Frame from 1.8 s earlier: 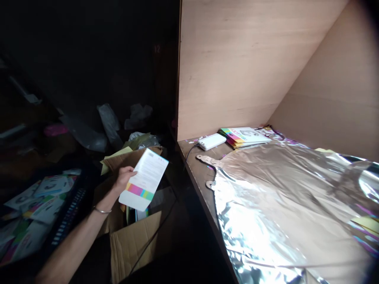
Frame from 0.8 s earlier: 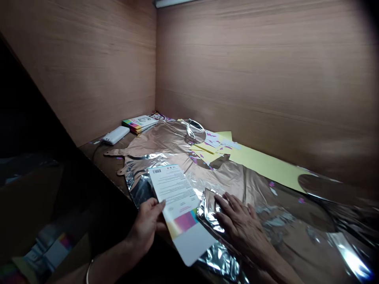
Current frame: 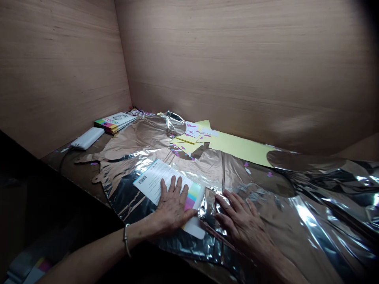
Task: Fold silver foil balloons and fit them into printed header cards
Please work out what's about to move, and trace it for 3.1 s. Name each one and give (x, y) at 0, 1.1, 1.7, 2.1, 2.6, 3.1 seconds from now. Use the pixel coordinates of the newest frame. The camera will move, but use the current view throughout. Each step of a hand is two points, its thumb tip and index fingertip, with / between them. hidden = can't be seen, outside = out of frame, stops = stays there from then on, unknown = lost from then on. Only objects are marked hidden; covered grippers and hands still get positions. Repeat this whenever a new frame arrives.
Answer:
small folded silver foil balloon: (213, 211) (214, 214) (213, 214) (207, 215) (195, 216) (195, 214)
left hand: (198, 210)/(189, 187) (192, 218)/(189, 190) (189, 214)/(192, 190) (191, 205)/(194, 189) (175, 179)/(177, 171) (169, 183)/(170, 173)
right hand: (221, 214)/(215, 198) (220, 215)/(217, 198) (219, 216)/(215, 198) (210, 220)/(201, 203) (195, 204)/(190, 198) (199, 201)/(195, 186)

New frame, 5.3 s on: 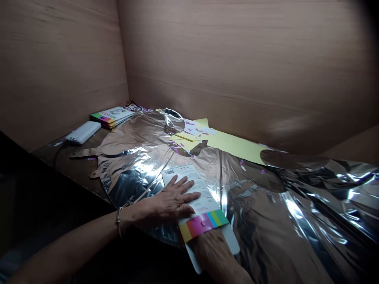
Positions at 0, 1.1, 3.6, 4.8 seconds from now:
printed header card with rainbow stripe: (197, 208) (181, 216) (200, 212) (106, 122)
left hand: (194, 211)/(200, 197) outside/(179, 235) (210, 204)/(210, 212) (64, 107)/(62, 109)
right hand: (188, 227)/(183, 218) (188, 277)/(188, 234) (210, 200)/(195, 182) (177, 186)/(172, 187)

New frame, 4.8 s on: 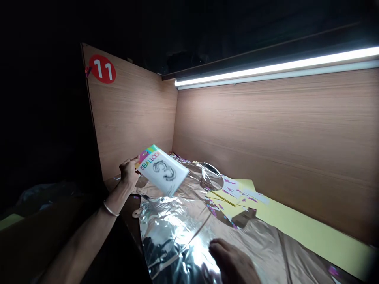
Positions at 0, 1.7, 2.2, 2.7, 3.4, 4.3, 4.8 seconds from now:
printed header card with rainbow stripe: (163, 171) (188, 157) stops
large silver foil number balloon: (249, 245) (249, 245) (249, 245) (249, 245) (249, 245) outside outside
left hand: (142, 157)/(140, 158) (206, 200)/(207, 197) unknown
right hand: (218, 263)/(210, 261) (173, 239)/(174, 232) unknown

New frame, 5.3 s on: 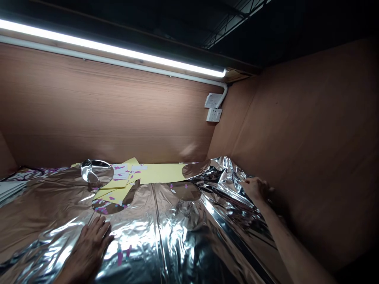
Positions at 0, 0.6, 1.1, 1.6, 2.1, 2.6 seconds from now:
large silver foil number balloon: (167, 229) (172, 237) (147, 247) stops
left hand: (110, 237)/(110, 226) (168, 228)/(167, 240) (178, 228)/(173, 238) (175, 222)/(178, 230) (183, 234)/(182, 245) (191, 248)/(187, 254)
right hand: (241, 180)/(244, 184) (222, 232)/(216, 228) (212, 262)/(202, 260) (212, 252)/(214, 264) (199, 258)/(193, 261) (195, 253)/(201, 263)

